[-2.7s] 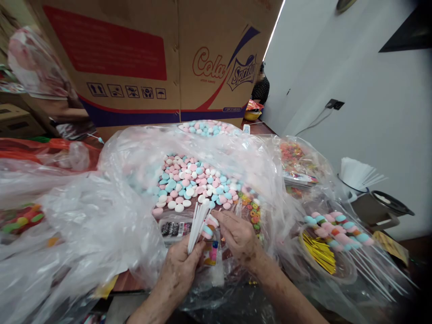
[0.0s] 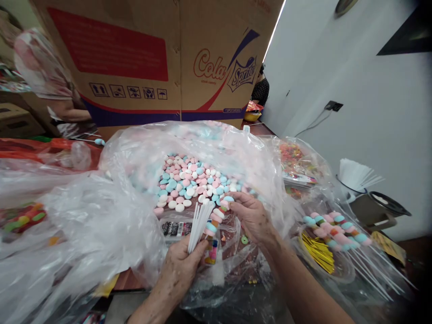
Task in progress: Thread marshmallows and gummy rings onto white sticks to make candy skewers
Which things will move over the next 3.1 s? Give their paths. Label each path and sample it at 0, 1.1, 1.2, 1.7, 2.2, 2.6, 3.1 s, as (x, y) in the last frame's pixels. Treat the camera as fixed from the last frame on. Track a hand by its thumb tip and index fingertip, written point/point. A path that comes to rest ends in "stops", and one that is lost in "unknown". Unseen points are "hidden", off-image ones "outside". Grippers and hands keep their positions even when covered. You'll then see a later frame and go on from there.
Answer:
blue marshmallow: (229, 199) (226, 200) (229, 197) (225, 200) (224, 206) (228, 202) (224, 202)
left hand: (205, 240)/(206, 250) (204, 240)/(205, 249) (202, 239)/(205, 245) stops

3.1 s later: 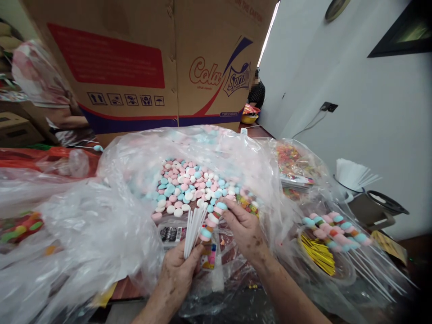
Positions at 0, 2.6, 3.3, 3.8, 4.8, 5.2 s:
bundle of white sticks: (193, 231) (181, 228) (183, 230) (175, 225) (117, 225) (133, 241)
candy skewer with blue marshmallows: (212, 222) (326, 225) hidden hidden hidden hidden
white skewer stick: hidden hidden (204, 225) (196, 223) (163, 216) (179, 237)
left hand: (202, 243)/(205, 246) (203, 238)/(202, 261) (202, 241)/(203, 245) (200, 237)/(199, 240) (172, 240)/(166, 245) (187, 261)/(183, 264)
right hand: (223, 210)/(218, 201) (338, 214)/(327, 210) (207, 226)/(208, 236) (235, 214)/(229, 213) (235, 218)/(229, 218) (236, 219)/(230, 219)

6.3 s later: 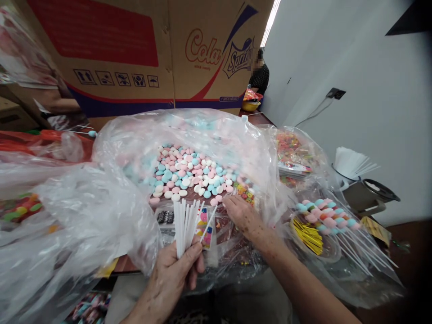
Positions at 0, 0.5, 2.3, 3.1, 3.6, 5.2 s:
white skewer stick: (207, 226) (209, 224) (207, 225) (202, 219) hidden hidden
pink marshmallow: (226, 202) (229, 201) (203, 231) (199, 226) hidden hidden
left hand: (204, 240)/(202, 263) (206, 239)/(204, 248) unknown
right hand: (229, 205)/(222, 207) (227, 202)/(222, 196) (214, 231)/(201, 219) (247, 216)/(244, 220) (237, 200)/(235, 203) (219, 201)/(215, 196)

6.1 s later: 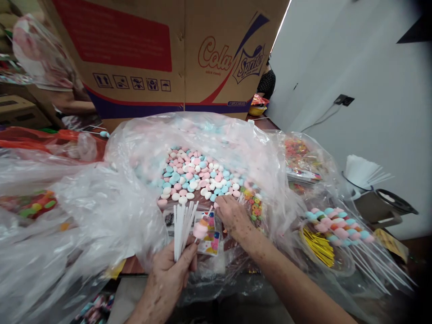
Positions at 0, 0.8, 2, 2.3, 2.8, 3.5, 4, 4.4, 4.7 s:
bundle of white sticks: (182, 229) (197, 230) (189, 228) (183, 227) (185, 228) (188, 232) (192, 233) (204, 232) (208, 234)
white skewer stick: (204, 223) (210, 223) (209, 226) (203, 222) (205, 224) (208, 227) (211, 228) (218, 230) (220, 233)
pink marshmallow: (200, 231) (206, 231) (203, 233) (199, 230) (201, 233) (204, 236) (207, 236) (212, 239) (215, 241)
orange gummy ring: (204, 222) (210, 224) (207, 228) (203, 224) (205, 226) (208, 229) (211, 230) (216, 233) (220, 235)
pink marshmallow: (217, 204) (220, 207) (210, 222) (205, 215) (207, 218) (211, 220) (214, 222) (221, 225) (224, 228)
left hand: (199, 244)/(197, 249) (200, 243)/(197, 265) (202, 241)/(201, 251) (200, 240)/(196, 257) (202, 243)/(196, 264) (205, 246)/(202, 252) (207, 245)/(206, 254) (209, 246)/(212, 252) (211, 246)/(216, 256)
right hand: (221, 207)/(216, 209) (220, 207)/(219, 203) (218, 230)/(206, 215) (249, 200)/(241, 197) (256, 211)/(253, 214) (247, 208)/(248, 211) (241, 215)/(241, 219) (238, 213)/(239, 213) (235, 218)/(236, 214)

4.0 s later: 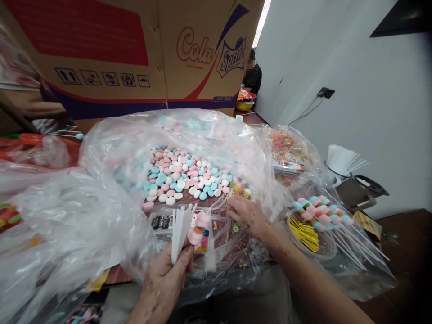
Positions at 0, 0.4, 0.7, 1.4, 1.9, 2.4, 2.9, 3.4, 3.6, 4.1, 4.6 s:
bundle of white sticks: (180, 234) (192, 232) (197, 234) (188, 236) (178, 236) (180, 236) (180, 236) (180, 236) (180, 237) (181, 237) (190, 232)
white skewer stick: (199, 227) (206, 228) (209, 231) (206, 231) (196, 229) (199, 229) (199, 229) (200, 229) (200, 230) (199, 229) (203, 228)
pink marshmallow: (195, 236) (201, 237) (203, 240) (200, 241) (192, 239) (194, 238) stops
orange gummy ring: (199, 229) (205, 231) (208, 233) (204, 234) (195, 232) (197, 231) stops
pink marshmallow: (203, 221) (209, 223) (213, 225) (208, 226) (199, 223) (201, 222) (202, 223) stops
orange gummy ring: hidden (226, 207) (221, 212) (214, 219) (205, 216) (207, 215) stops
white marshmallow: hidden hidden hidden hidden hidden hidden (227, 187) (223, 202) (223, 201) (222, 201) (215, 206)
left hand: (195, 245)/(194, 254) (197, 245)/(201, 251) (199, 245)/(205, 254) (197, 249)/(199, 260) (189, 247)/(187, 268) (189, 248)/(191, 263) (190, 246)/(193, 261) (190, 247)/(190, 266) (190, 248)/(190, 267) (190, 248)/(190, 266) (192, 244)/(193, 263)
right hand: (231, 211)/(230, 215) (227, 209)/(228, 209) (221, 215)/(223, 211) (223, 204)/(220, 203) (230, 191)/(225, 189) (226, 183)/(221, 183) (227, 189)/(222, 186) (226, 195)/(223, 195) (228, 201)/(223, 201) (225, 202)/(221, 203) (215, 205)/(218, 202)

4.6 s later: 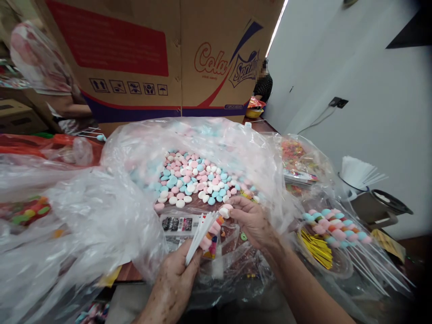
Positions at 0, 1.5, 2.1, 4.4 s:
bundle of white sticks: (200, 236) (195, 227) (189, 227) hidden
pink marshmallow: (205, 243) (205, 234) (207, 237) hidden
left hand: (202, 248)/(202, 268) (206, 237)/(205, 250) (206, 243)/(204, 248) unknown
right hand: (226, 210)/(228, 207) (224, 216)/(214, 209) (230, 220)/(216, 208) (198, 286)/(209, 241)

